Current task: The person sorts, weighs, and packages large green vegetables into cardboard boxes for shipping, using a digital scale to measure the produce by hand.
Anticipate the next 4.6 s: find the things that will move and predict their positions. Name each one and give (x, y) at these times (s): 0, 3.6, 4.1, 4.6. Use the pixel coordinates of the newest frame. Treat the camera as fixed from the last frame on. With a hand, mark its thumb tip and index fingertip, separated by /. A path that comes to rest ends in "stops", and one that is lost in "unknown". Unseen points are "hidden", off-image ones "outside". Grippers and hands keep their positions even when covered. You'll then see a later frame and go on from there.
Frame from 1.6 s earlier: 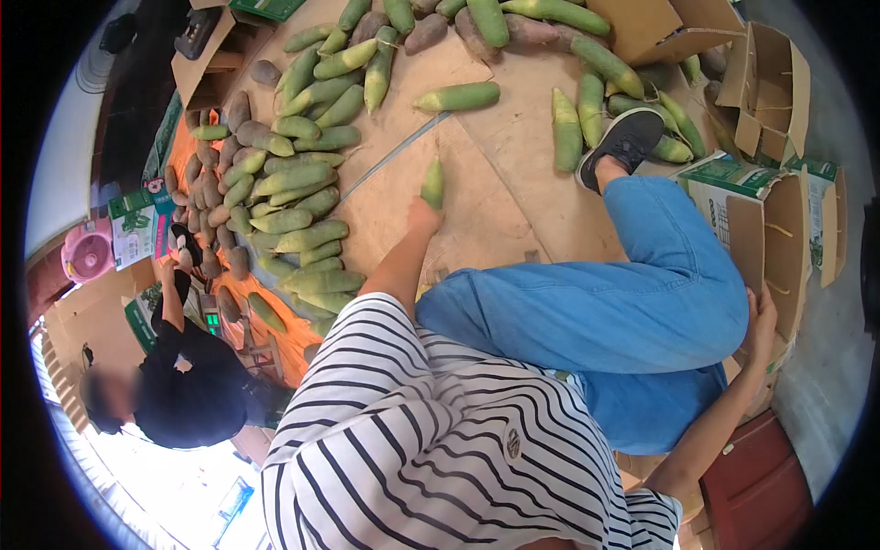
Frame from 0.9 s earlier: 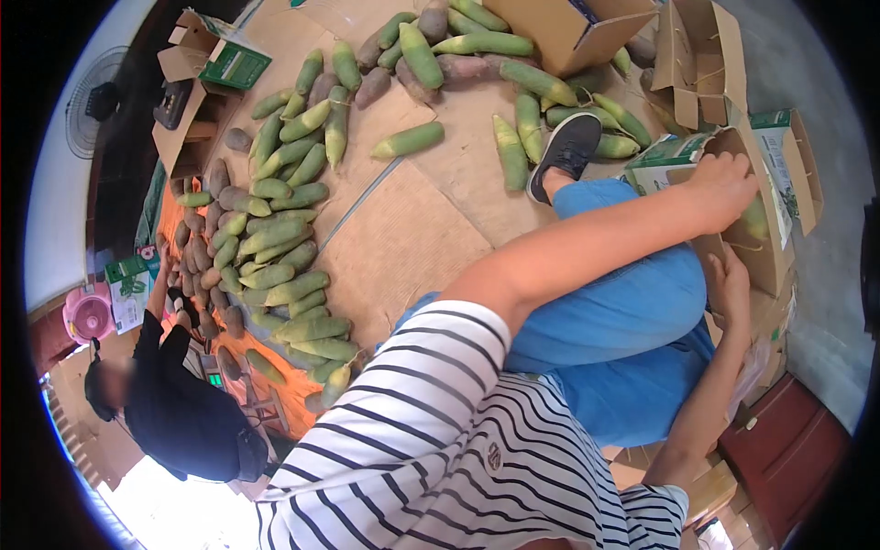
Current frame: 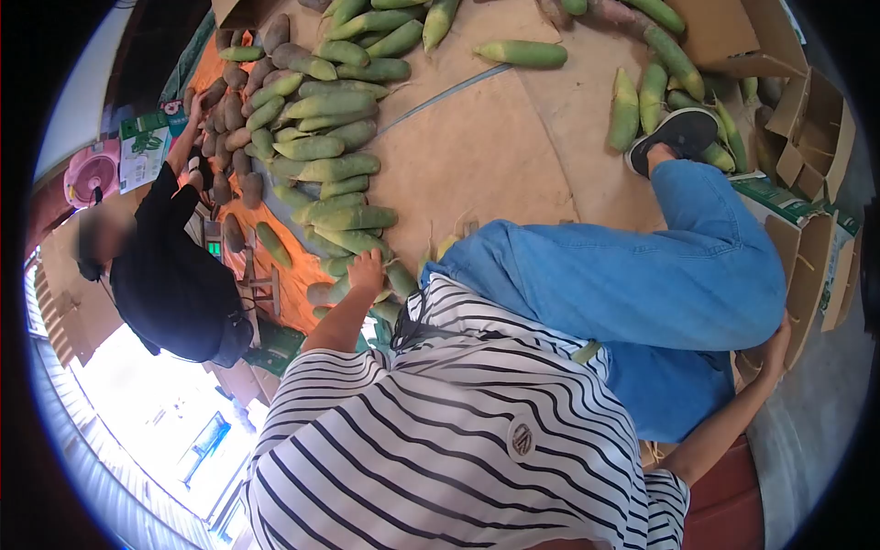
dark green radish: (400, 279) (412, 275) (425, 203) (555, 114)
left hand: (381, 273)/(373, 258) (418, 271)/(405, 265) (438, 219)/(430, 200) (459, 226)/(436, 207)

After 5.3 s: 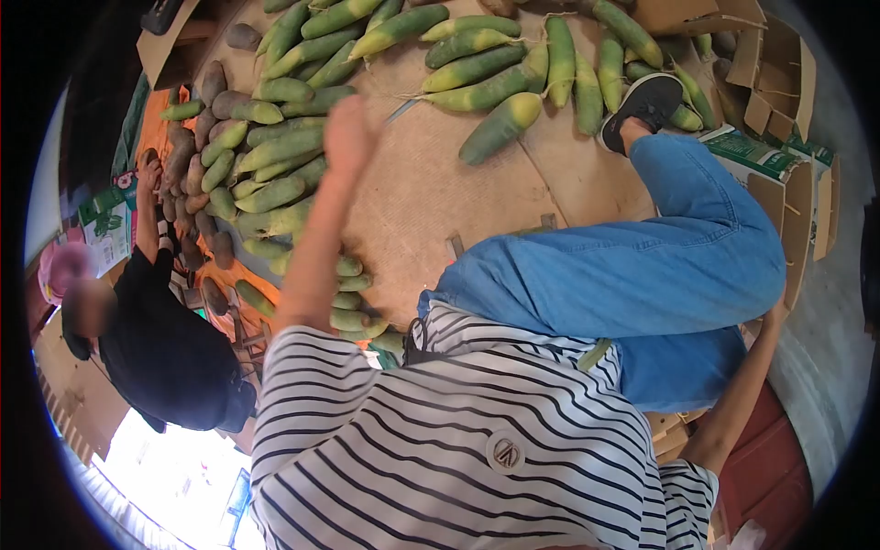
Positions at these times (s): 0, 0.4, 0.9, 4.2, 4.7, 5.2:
long green radish: (282, 147) (311, 148) (493, 57) stops
short green radish: hidden hidden hidden (334, 283) (329, 261) (454, 169)
left hand: (382, 125)/(368, 103) (341, 143)/(340, 120) (336, 153)/(332, 138) (349, 267)/(351, 284) (347, 247)/(346, 280) (507, 169)/(498, 157)

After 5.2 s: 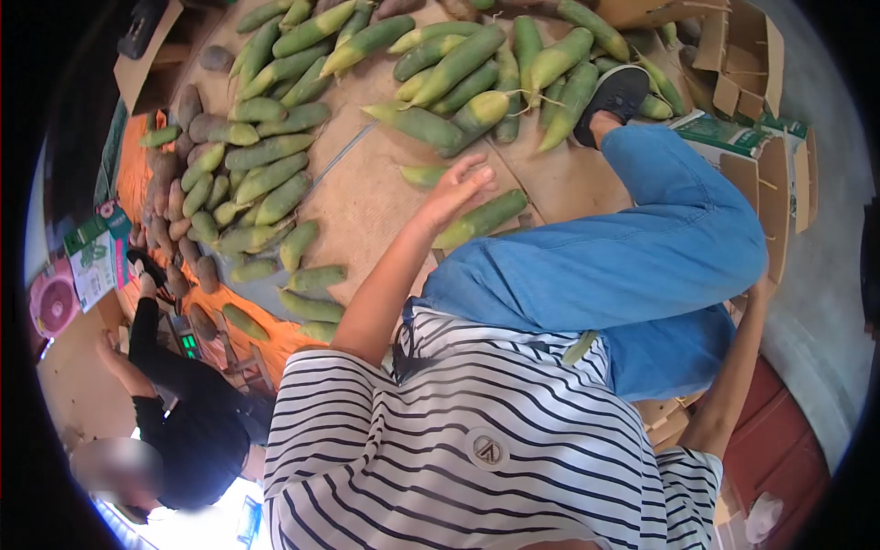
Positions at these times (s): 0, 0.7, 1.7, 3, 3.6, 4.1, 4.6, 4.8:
green-printed cardboard box with yellow handles: hidden (748, 193) (760, 221) (754, 229) (749, 222) (760, 244) stops
thick green radish with yellow end: (476, 117) (476, 117) (476, 117) hidden (456, 126) (564, 102) (731, 100) (753, 179)
short green radish: (429, 176) (466, 187) (488, 181) hidden hidden hidden hidden hidden
left hand: (480, 172)/(471, 161) (467, 228)/(474, 198) (502, 215)/(490, 189) (783, 217)/(787, 197) (497, 128)/(496, 92) (504, 156)/(496, 128) (778, 188)/(785, 138) (805, 228)/(813, 206)

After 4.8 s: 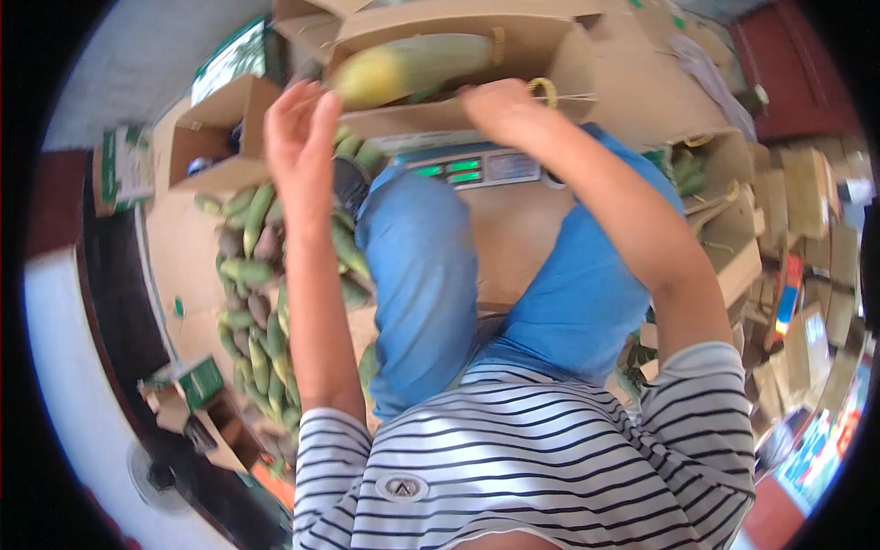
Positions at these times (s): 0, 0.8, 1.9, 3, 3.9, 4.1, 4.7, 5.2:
green-printed cardboard box with yellow handles: (461, 80) (431, 103) (428, 90) (444, 87) (426, 93) (416, 93) (442, 79) (458, 81)
thick green radish with yellow end: (410, 69) (496, 73) stops
long green radish: (310, 310) (310, 310) (310, 310) (300, 250) hidden hidden hidden hidden
tapered green radish: (369, 366) (368, 363) (403, 97) hidden hidden hidden hidden hidden
light green radish with root: (306, 241) (306, 241) (306, 241) (306, 241) (306, 241) (306, 241) (296, 257) (344, 54)
left hand: (326, 108)/(300, 93) (379, 378)/(362, 367) (334, 185)/(308, 176) (320, 278)/(325, 285) (357, 307)/(344, 309) (339, 289)/(327, 293) (270, 265)/(284, 272) (232, 143)/(254, 131)
right hand: (478, 106)/(477, 100) (468, 111)/(466, 89) (470, 114)/(473, 101) (471, 117)/(478, 105) (463, 122)/(470, 109) (464, 120)/(468, 103) (470, 120)/(475, 108) (481, 114)/(476, 111)

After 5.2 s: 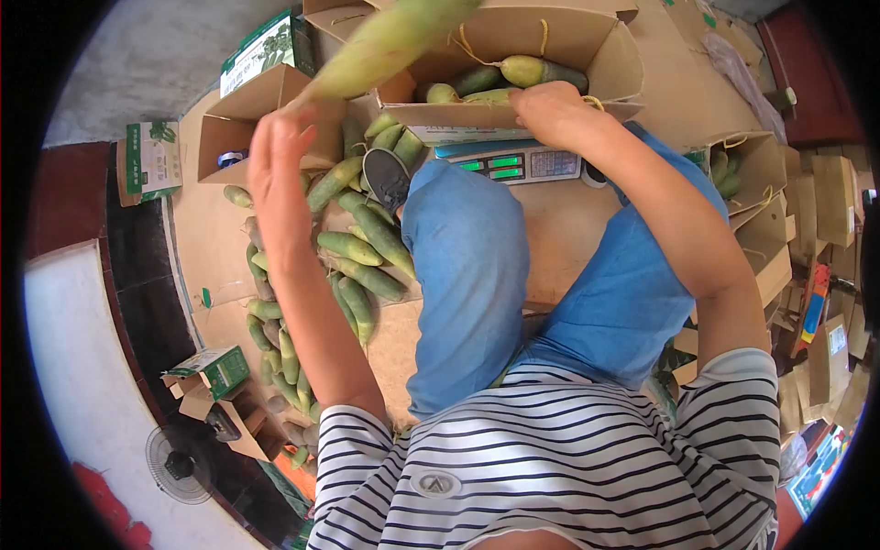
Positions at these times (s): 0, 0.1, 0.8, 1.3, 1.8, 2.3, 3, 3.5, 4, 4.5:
green-printed cardboard box with yellow handles: (506, 76) (507, 76) (477, 76) (487, 70) (499, 62) (506, 71) (536, 80) (515, 76) (547, 69) (550, 71)
light green radish with root: (389, 44) (496, 76) stops
large green radish: (385, 238) (385, 238) (385, 238) (371, 232) (464, 68) (512, 53) stops
left hand: (275, 133)/(298, 121) (310, 140)/(322, 136) (399, 267)/(388, 269) (374, 249)/(381, 255) (387, 131)/(354, 107) (436, 247)/(411, 203) (491, 84)/(481, 38) (462, 126)/(453, 95) (480, 127)/(468, 98) (467, 118)/(455, 90)
right hand: (531, 111)/(525, 108) (527, 113)/(527, 106) (513, 122)/(524, 108) (514, 124)/(525, 110) (520, 124)/(529, 111) (517, 115)/(539, 105) (549, 110)/(563, 98) (529, 117)/(536, 104) (497, 118)/(496, 114) (476, 81)/(485, 75)

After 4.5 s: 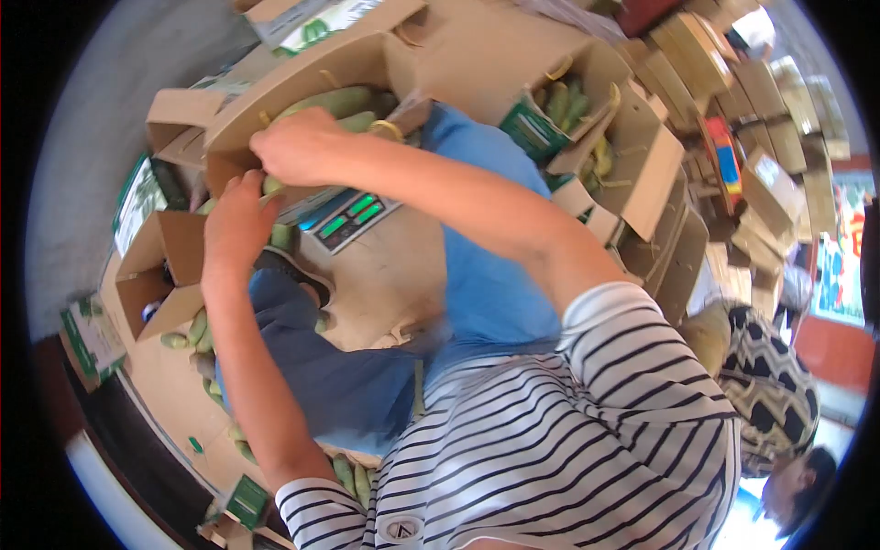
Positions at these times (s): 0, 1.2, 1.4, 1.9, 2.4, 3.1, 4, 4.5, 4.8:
green-printed cardboard box with yellow handles: (319, 124) (305, 128) (317, 93) (329, 88) (364, 36) (530, 21) (466, 29) (466, 41) (445, 40)
left hand: (275, 200)/(258, 183) (221, 185)/(198, 179) (218, 181)/(207, 197) (224, 177)/(220, 193) (241, 128)/(240, 142) (465, 20)/(456, 36) unknown
right hand: (265, 170)/(274, 158) (422, 64)/(435, 75) (410, 72)/(434, 70) (415, 75)/(430, 82) (441, 46)/(453, 55) (550, 25)/(556, 27) (509, 77)/(517, 63) (508, 79)/(518, 68) (481, 55)/(484, 39)

